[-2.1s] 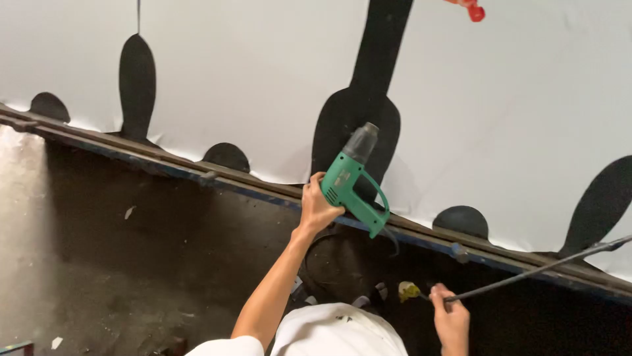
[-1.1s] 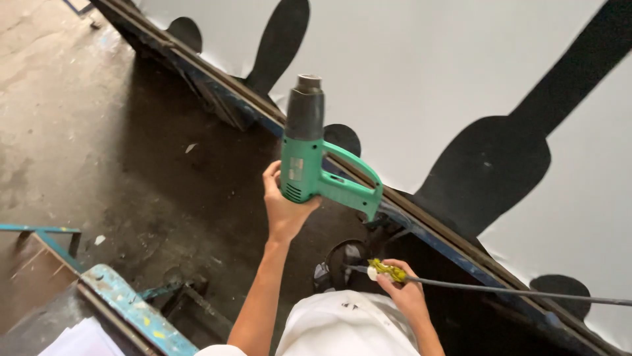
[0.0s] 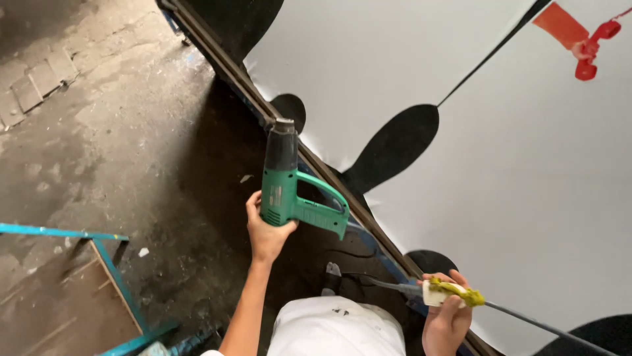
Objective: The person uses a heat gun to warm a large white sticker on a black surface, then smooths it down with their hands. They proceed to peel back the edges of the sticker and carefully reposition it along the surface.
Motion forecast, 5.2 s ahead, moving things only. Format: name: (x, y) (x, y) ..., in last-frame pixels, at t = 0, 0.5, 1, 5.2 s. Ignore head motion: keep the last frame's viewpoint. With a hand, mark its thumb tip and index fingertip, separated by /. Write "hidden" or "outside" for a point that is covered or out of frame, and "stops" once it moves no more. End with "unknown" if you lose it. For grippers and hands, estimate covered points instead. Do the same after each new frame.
green heat gun: (284, 190) (249, 127) (150, 24) outside
black power cord with yellow-taped socket: (489, 305) (442, 253) (371, 221) hidden
left hand: (294, 221)/(262, 192) (253, 155)/(229, 123) (160, 54)/(127, 19) outside
right hand: (458, 297)/(454, 276) (449, 249)/(455, 247) (431, 223)/(438, 218) unknown

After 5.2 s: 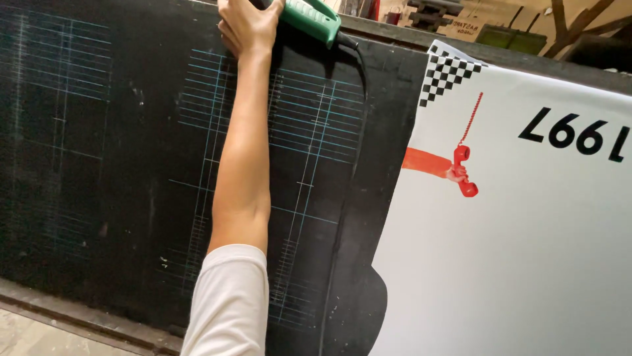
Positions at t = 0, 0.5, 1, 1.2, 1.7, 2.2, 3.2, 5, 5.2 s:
green heat gun: (294, 12) (297, 16) hidden hidden hidden hidden hidden outside outside
black power cord with yellow-taped socket: hidden hidden outside outside outside outside (470, 337) (487, 101) (485, 77)
left hand: (284, 1)/(249, 0) outside (456, 302)/(469, 267) outside outside outside (343, 333)/(340, 333) (337, 29)/(330, 41) (349, 17)/(343, 17)

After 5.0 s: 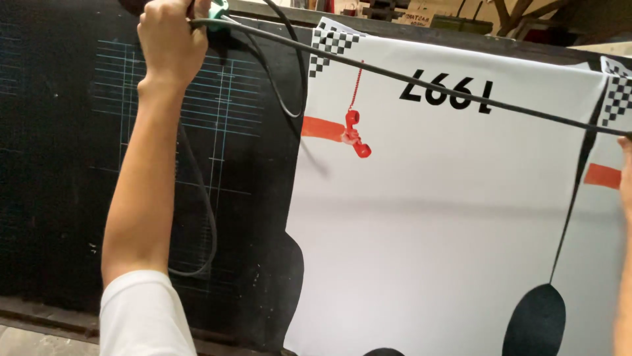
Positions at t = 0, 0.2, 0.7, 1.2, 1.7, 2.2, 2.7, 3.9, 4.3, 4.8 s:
black power cord with yellow-taped socket: (375, 70) (376, 49) (394, 44) (376, 42) (326, 33) (320, 32) (314, 33) (273, 148) stops
left hand: (199, 4)/(196, 16) outside (241, 5)/(230, 6) (243, 0)/(232, 0) (268, 34)/(236, 19) (277, 42)/outside (286, 49)/outside (332, 141)/(321, 99) (383, 273)/(389, 241) (386, 272)/(389, 245)
right hand: (619, 132)/(615, 137) (606, 94)/(602, 97) unknown

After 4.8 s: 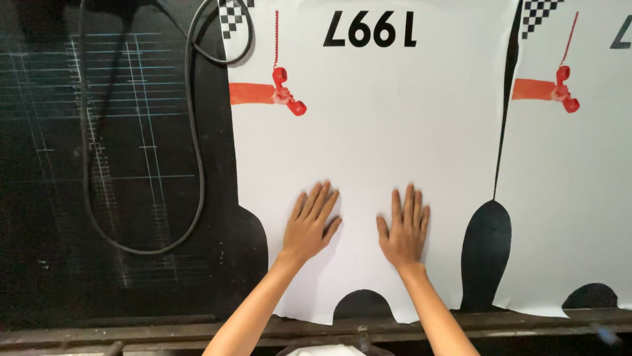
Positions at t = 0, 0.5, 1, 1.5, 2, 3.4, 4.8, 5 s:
left hand: (342, 218)/(338, 192) (340, 218)/(334, 194) (340, 219)/(334, 195) (358, 218)/(347, 194) (435, 218)/(428, 198) (592, 228)/(589, 206) outside outside
right hand: (379, 216)/(394, 191) (374, 228)/(387, 203) (369, 261)/(378, 237) (444, 257)/(460, 234) (585, 233)/(617, 222) outside outside outside

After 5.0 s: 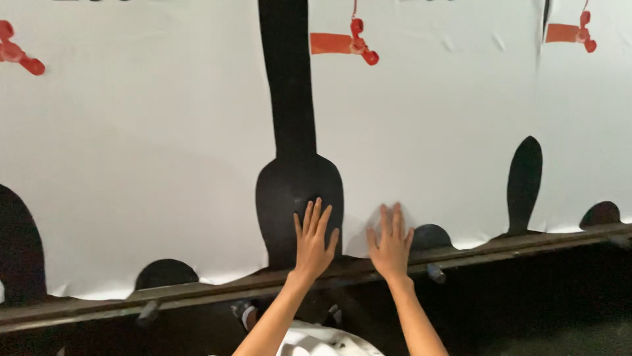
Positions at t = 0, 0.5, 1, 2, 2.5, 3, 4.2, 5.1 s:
left hand: (334, 228)/(329, 206) (343, 227)/(334, 206) (344, 208)/(338, 205) outside outside outside outside outside
right hand: (368, 229)/(381, 206) (377, 236)/(382, 211) (472, 225)/(459, 202) outside outside outside outside outside

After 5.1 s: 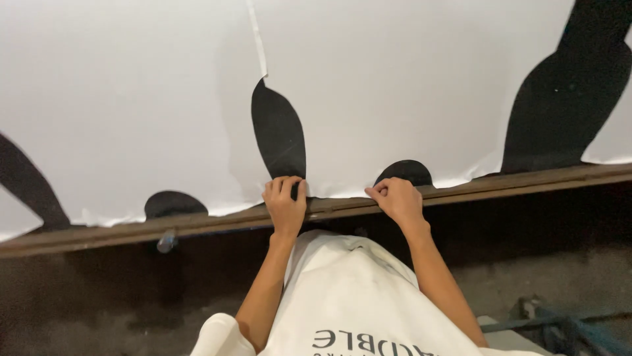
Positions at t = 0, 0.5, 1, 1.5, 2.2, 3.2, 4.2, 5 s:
left hand: (303, 180)/(301, 181) (311, 185)/(306, 188) (312, 187)/(307, 186) (312, 189)/(313, 179) (312, 186)/(314, 181) (312, 183)/(304, 179) (309, 185)/(303, 182) (327, 185)/(310, 184)
right hand: (368, 191)/(374, 193) (368, 192)/(374, 193) (370, 189)/(374, 183) (373, 187)/(368, 180) (372, 184)/(370, 180) (368, 186)/(374, 176) (369, 188)/(375, 185) (371, 190)/(370, 186)

